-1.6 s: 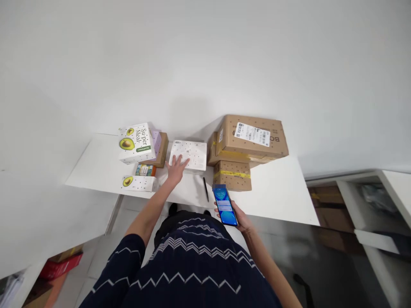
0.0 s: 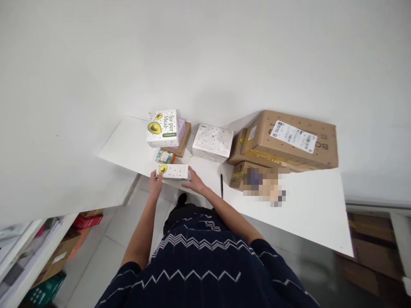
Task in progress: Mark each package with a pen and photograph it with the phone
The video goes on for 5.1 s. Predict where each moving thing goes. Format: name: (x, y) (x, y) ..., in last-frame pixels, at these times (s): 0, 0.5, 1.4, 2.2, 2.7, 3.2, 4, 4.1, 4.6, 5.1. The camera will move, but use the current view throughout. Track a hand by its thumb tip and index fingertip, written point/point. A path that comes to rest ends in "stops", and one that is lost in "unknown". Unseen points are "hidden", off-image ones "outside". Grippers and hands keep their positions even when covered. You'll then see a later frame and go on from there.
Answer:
white avocado-print box: (173, 172) (193, 175) (200, 179) (204, 175) stops
left hand: (160, 173)/(158, 170) (188, 185)/(184, 168) (192, 182)/(190, 172) (197, 172)/(191, 164) (198, 173)/(193, 166) (192, 181)/(188, 171) (196, 183)/(187, 169) (197, 183)/(188, 167) (197, 185)/(197, 168) (206, 188)/(202, 171)
right hand: (182, 185)/(186, 166) (201, 179)/(202, 170) (208, 184)/(211, 172) (212, 177)/(216, 168) (209, 179)/(213, 170) (211, 185)/(211, 180) (212, 190)/(211, 183) (211, 190)/(210, 185) (220, 190)/(223, 188) (218, 190)/(220, 191)

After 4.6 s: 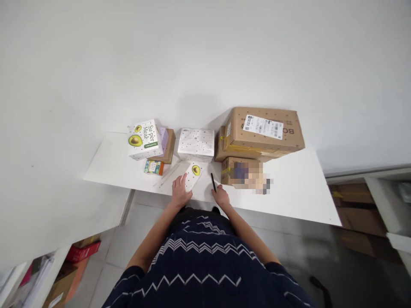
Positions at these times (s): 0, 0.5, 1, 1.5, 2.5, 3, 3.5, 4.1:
black pen: (213, 182) (216, 187) (210, 178) (203, 176) (200, 176) (214, 175) (208, 181) (207, 179)
left hand: (190, 190)/(186, 173) (198, 191)/(192, 176) (205, 195)/(201, 182) stops
right hand: (214, 190)/(216, 187) (211, 191)/(213, 191) (201, 174)/(201, 173) (196, 173)/(196, 174) (195, 174)/(195, 174) (209, 170)/(208, 173) (209, 189)/(210, 188) (233, 181)/(238, 173)

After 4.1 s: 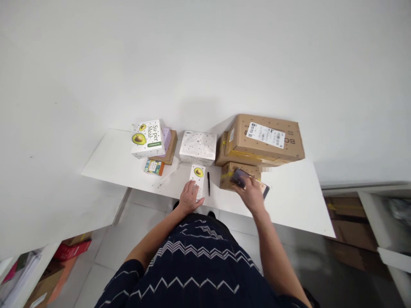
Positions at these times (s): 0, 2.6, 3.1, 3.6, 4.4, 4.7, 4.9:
smartphone: (250, 183) (199, 192) (199, 192) (204, 189) (246, 179) stops
white avocado-print box: (196, 181) (198, 169) (198, 169) (197, 174) (195, 180) (190, 179) (188, 178)
right hand: (233, 186)/(238, 178) (204, 184)/(188, 186) (204, 184)/(188, 186) (209, 183)/(197, 182) (242, 183)/(241, 172) (216, 187)/(215, 179) (201, 190)/(202, 183)

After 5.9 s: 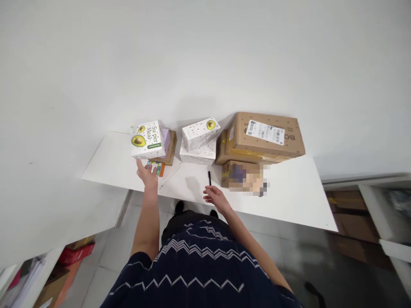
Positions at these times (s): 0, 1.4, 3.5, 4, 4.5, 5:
white avocado-print box: (147, 139) (189, 182) (192, 181) stops
black pen: (209, 180) (209, 180) (209, 180) (209, 180) (212, 181) (214, 186)
left hand: (138, 158)/(142, 161) (184, 197)/(174, 178) (174, 178)/(176, 181) (177, 184)/(176, 186) (178, 183)/(175, 180) (178, 183)/(174, 180)
right hand: (204, 189)/(206, 188) (210, 181)/(207, 180) (208, 177)/(205, 178) (214, 181)/(210, 184) (211, 184)/(211, 185) (211, 191)/(213, 192)

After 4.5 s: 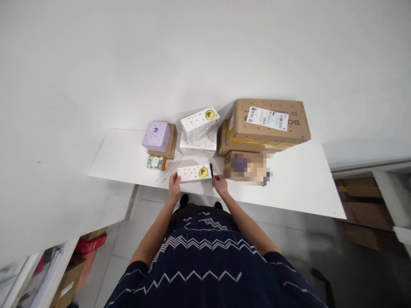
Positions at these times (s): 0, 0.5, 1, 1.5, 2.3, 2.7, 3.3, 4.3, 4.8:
smartphone: (250, 169) (250, 169) (250, 169) (250, 169) (250, 169) (250, 169) (250, 169) (247, 171) (211, 186)
black pen: (212, 172) (214, 177) (219, 175) (204, 172) (203, 170) (210, 169) (215, 177) stops
left hand: (179, 176)/(177, 173) (179, 176)/(176, 173) (184, 169)/(183, 165) stops
right hand: (212, 175)/(212, 177) (213, 183)/(214, 183) (209, 173)/(207, 172) (195, 170)/(195, 171) (194, 169)/(195, 171) (200, 168)/(200, 171) (213, 184)/(213, 183) (245, 182)/(249, 165) (219, 182)/(204, 185)

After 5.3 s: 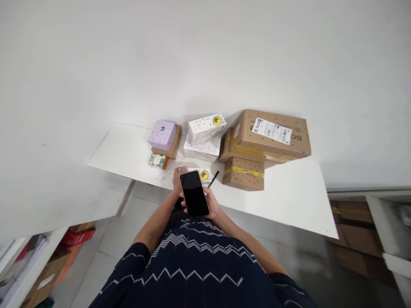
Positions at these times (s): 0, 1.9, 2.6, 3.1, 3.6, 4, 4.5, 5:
smartphone: (194, 193) (201, 189) (250, 175) (251, 172) stops
small orange patterned box: (158, 161) (158, 161) (158, 161) (157, 160) (163, 168) (192, 180) (193, 179) (195, 177)
right hand: (201, 186)/(186, 191) (208, 181)/(193, 183) (244, 178)/(250, 168) (243, 176)/(247, 167) (204, 198)/(201, 193) (198, 190)/(198, 181) (198, 192)/(201, 179) (197, 186)/(198, 176)

